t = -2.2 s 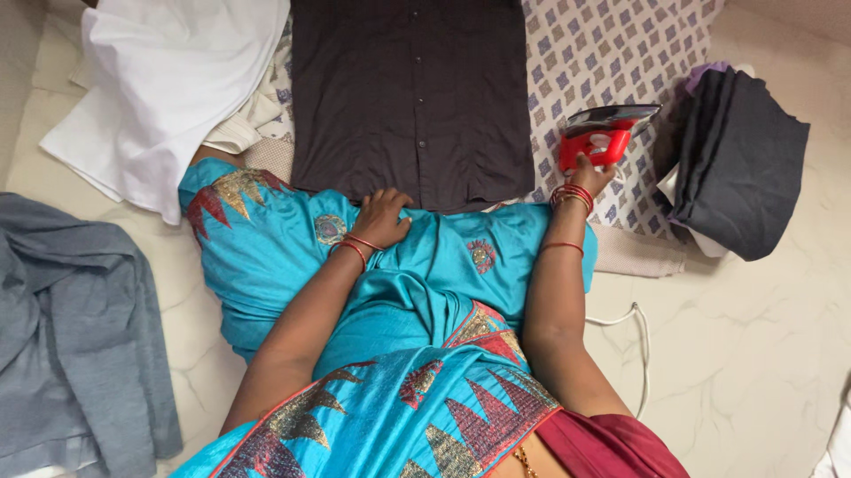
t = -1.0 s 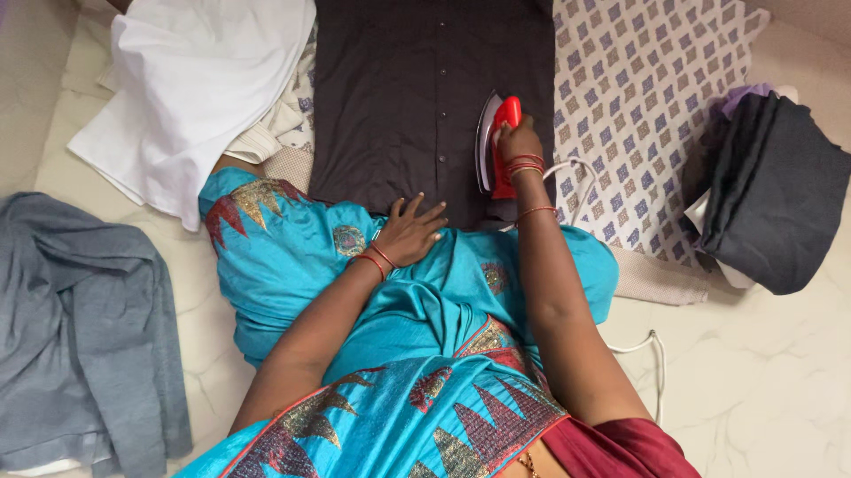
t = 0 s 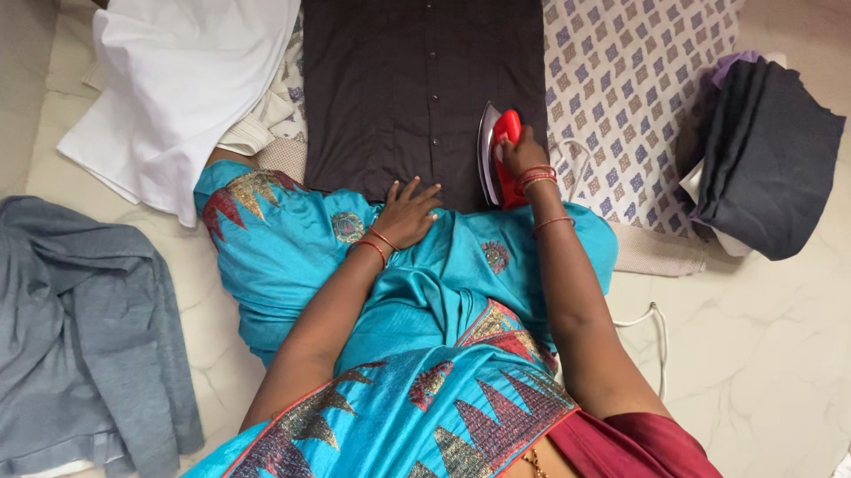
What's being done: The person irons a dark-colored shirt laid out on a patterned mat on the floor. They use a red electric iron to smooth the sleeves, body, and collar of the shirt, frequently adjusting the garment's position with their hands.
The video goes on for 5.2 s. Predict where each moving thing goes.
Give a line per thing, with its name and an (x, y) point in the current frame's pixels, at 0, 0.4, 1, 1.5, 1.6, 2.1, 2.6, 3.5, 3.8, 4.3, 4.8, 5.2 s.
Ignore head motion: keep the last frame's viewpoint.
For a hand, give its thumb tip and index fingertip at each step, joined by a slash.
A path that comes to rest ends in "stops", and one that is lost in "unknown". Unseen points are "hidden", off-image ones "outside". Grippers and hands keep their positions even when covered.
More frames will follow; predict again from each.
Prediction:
red electric iron: (500, 157) (508, 150) (515, 156) (527, 156) (528, 154) (527, 142) (466, 125) (461, 81) (466, 105) (467, 154) (462, 151) (447, 136)
left hand: (435, 219)/(438, 205) (434, 219)/(437, 205) (434, 219)/(436, 205) (433, 219)/(436, 205) (433, 219)/(436, 204) (433, 219)/(435, 201) (430, 216)/(431, 197) (428, 217)/(430, 197) (429, 217)/(430, 196) (415, 227)/(410, 202) (403, 238)/(388, 236) (400, 220)/(389, 208)
right hand: (505, 137)/(523, 133) (516, 130)/(533, 128) (519, 130)/(519, 137) (535, 129)/(537, 136) (536, 129)/(539, 136) (540, 124)/(538, 130) (462, 93)/(470, 101) (458, 44)/(466, 55) (462, 72)/(470, 76) (465, 126)/(469, 131) (460, 132)/(467, 137) (443, 119)/(452, 118)

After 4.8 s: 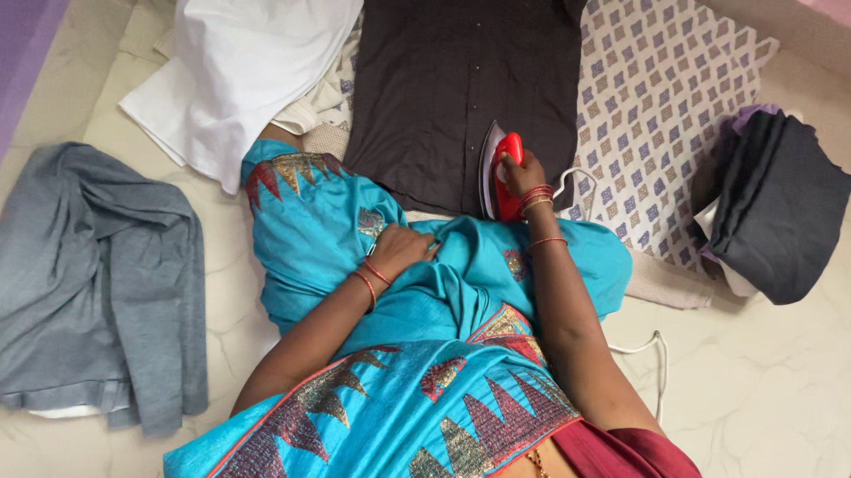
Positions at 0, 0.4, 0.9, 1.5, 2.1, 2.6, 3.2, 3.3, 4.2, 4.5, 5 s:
red electric iron: (503, 173) (492, 156) (431, 143) (424, 115) (429, 85) (432, 68) (427, 112) (426, 120) (418, 151) (417, 133) (419, 107)
left hand: (438, 249)/(423, 245) (438, 231)/(429, 218) (433, 221)/(417, 199) (427, 221)/(415, 201) (425, 215)/(415, 187) (425, 213)/(420, 190) (425, 211)/(412, 215) (425, 212)/(412, 217) (423, 221)/(413, 223) (421, 223)/(418, 217) (424, 222)/(420, 191)
right hand: (504, 154)/(508, 160) (492, 140)/(499, 140) (429, 110)/(435, 121) (427, 80)/(432, 92) (431, 44)/(435, 60) (435, 26)/(441, 42) (427, 76)/(433, 87) (427, 85)/(434, 96) (418, 121)/(427, 132) (419, 100)/(426, 113) (418, 69)/(424, 82)

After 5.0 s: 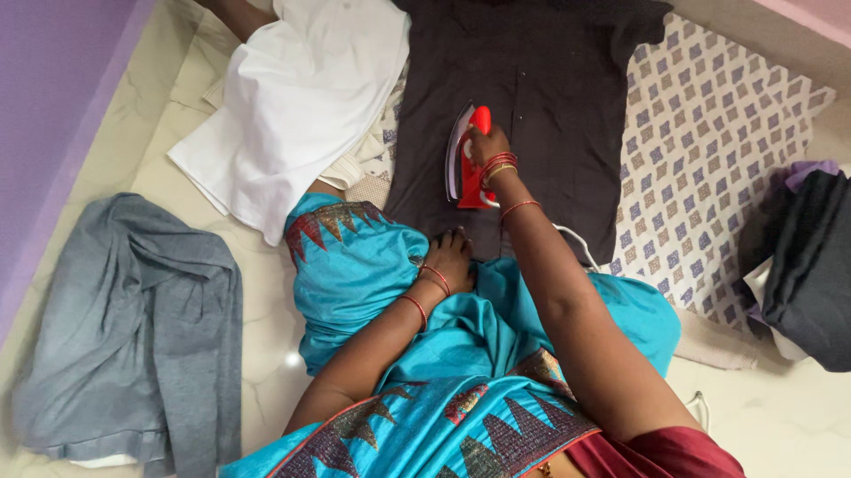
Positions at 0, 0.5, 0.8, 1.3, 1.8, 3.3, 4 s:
red electric iron: (469, 159) (472, 125) (452, 141) (445, 141) (427, 205) (451, 200) (539, 208)
left hand: (472, 273)/(468, 241) (470, 274)/(469, 248) (471, 271)/(469, 248) (470, 273)/(468, 248) (469, 283)/(466, 276) (469, 280)/(470, 272) (467, 272)/(469, 244)
right hand: (471, 124)/(475, 135) (467, 92)/(471, 102) (439, 112)/(447, 123) (432, 110)/(439, 116) (413, 191)/(419, 182) (448, 174)/(455, 180) (535, 190)/(547, 188)

